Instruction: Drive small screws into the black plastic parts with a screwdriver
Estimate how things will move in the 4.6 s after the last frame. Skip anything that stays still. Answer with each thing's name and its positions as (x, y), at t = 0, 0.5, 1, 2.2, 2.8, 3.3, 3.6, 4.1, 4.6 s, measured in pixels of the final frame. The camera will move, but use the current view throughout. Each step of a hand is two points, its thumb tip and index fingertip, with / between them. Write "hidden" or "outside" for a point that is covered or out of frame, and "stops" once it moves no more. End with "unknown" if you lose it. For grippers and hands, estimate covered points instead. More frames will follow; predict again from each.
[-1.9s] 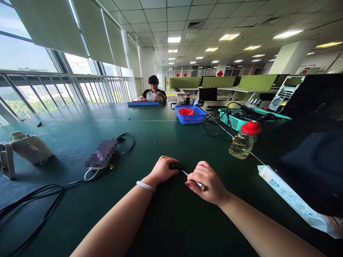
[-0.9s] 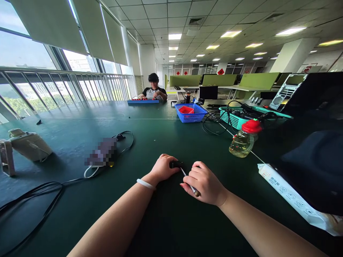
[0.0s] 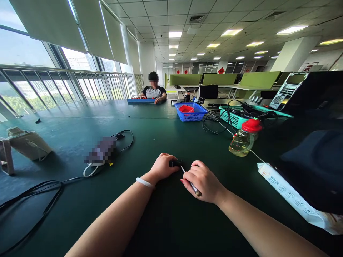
clear-handled screwdriver: (191, 181) (191, 181) (198, 174) (198, 158) (201, 159) (202, 159) (202, 161) (199, 166) (191, 177)
right hand: (185, 178)/(188, 185) (186, 177)/(189, 184) (191, 169)/(193, 176) (200, 153)/(197, 157) (202, 152)/(200, 156) (202, 152)/(200, 158) (201, 156)/(198, 160) (196, 164)/(193, 168) (189, 177)/(185, 179)

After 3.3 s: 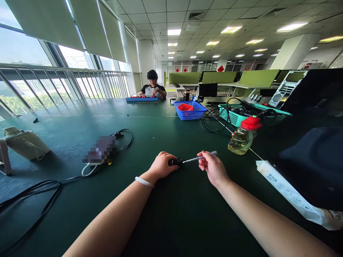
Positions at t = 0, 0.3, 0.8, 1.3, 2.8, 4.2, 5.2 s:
clear-handled screwdriver: (200, 157) (200, 159) (197, 164) (189, 176) (185, 179) stops
right hand: (201, 150)/(199, 156) (199, 154)/(197, 158) (194, 162)/(192, 166) (188, 175)/(183, 177) (183, 178)/(181, 179) stops

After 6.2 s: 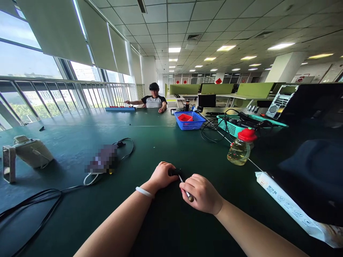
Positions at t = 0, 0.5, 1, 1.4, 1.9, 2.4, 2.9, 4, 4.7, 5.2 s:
clear-handled screwdriver: (185, 188) (185, 190) (189, 188) (190, 186) (188, 188) (189, 188) (193, 183) (192, 188) (192, 188) (196, 183)
right hand: (184, 187)/(182, 190) (184, 189)/(183, 191) (185, 184)/(184, 188) (187, 184)/(185, 188) (186, 184)/(185, 189) (186, 183)/(185, 189) (190, 179)/(189, 184) (189, 184)/(188, 189) (189, 184)/(189, 190) (192, 180)/(192, 184)

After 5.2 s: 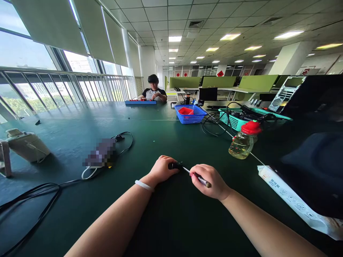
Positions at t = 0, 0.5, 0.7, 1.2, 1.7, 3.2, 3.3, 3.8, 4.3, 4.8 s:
clear-handled screwdriver: (197, 177) (202, 167) (202, 166) (203, 165) (203, 165) (201, 161) (200, 161) (201, 163) (187, 171) (194, 165)
black plastic plug with metal prongs: (175, 166) (176, 166) (176, 166) (176, 167) (178, 169) stops
right hand: (193, 174)/(193, 179) (198, 163)/(197, 168) (198, 161)/(198, 167) (200, 159)/(200, 164) (201, 159)/(201, 164) (200, 160)/(202, 148) (201, 160)/(202, 150) (203, 163)/(203, 152) (190, 172)/(181, 169) (197, 168)/(193, 159)

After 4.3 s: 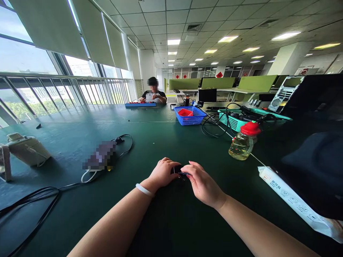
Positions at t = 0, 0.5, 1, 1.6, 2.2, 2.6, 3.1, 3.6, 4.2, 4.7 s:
clear-handled screwdriver: (186, 173) (193, 167) (191, 166) (197, 162) (198, 161) (202, 161) (203, 164) (201, 163) stops
black plastic plug cover: hidden hidden hidden hidden hidden hidden hidden (185, 173) (116, 190) (97, 194)
left hand: (179, 175)/(181, 166) (179, 176)/(181, 165) (180, 174)/(182, 164) (171, 161)/(175, 156) (174, 163)/(173, 169) (190, 182)/(187, 163) (182, 178)/(189, 169) (186, 176)/(187, 172) (116, 192)/(122, 183) (76, 215)/(72, 197)
right hand: (189, 174)/(180, 171) (196, 170)/(192, 161) (193, 166)/(189, 159) (201, 163)/(202, 153) (202, 161)/(202, 151) (204, 159)/(205, 150) (203, 160)/(204, 150) (197, 163)/(197, 152) (197, 163)/(196, 152) (199, 161)/(199, 151)

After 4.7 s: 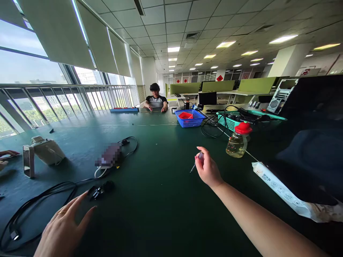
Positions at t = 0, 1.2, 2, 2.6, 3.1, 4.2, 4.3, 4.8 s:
black plastic plug with metal prongs: (96, 193) (110, 166) (102, 175) (103, 178) (101, 178) (101, 186) (98, 184) (93, 194)
left hand: (93, 203)/(88, 189) (110, 166)/(108, 161) (103, 176)/(104, 167) (107, 179)/(111, 171) (108, 177)/(108, 175) (112, 185)/(113, 177) (110, 181)/(109, 175) (99, 192)/(96, 187)

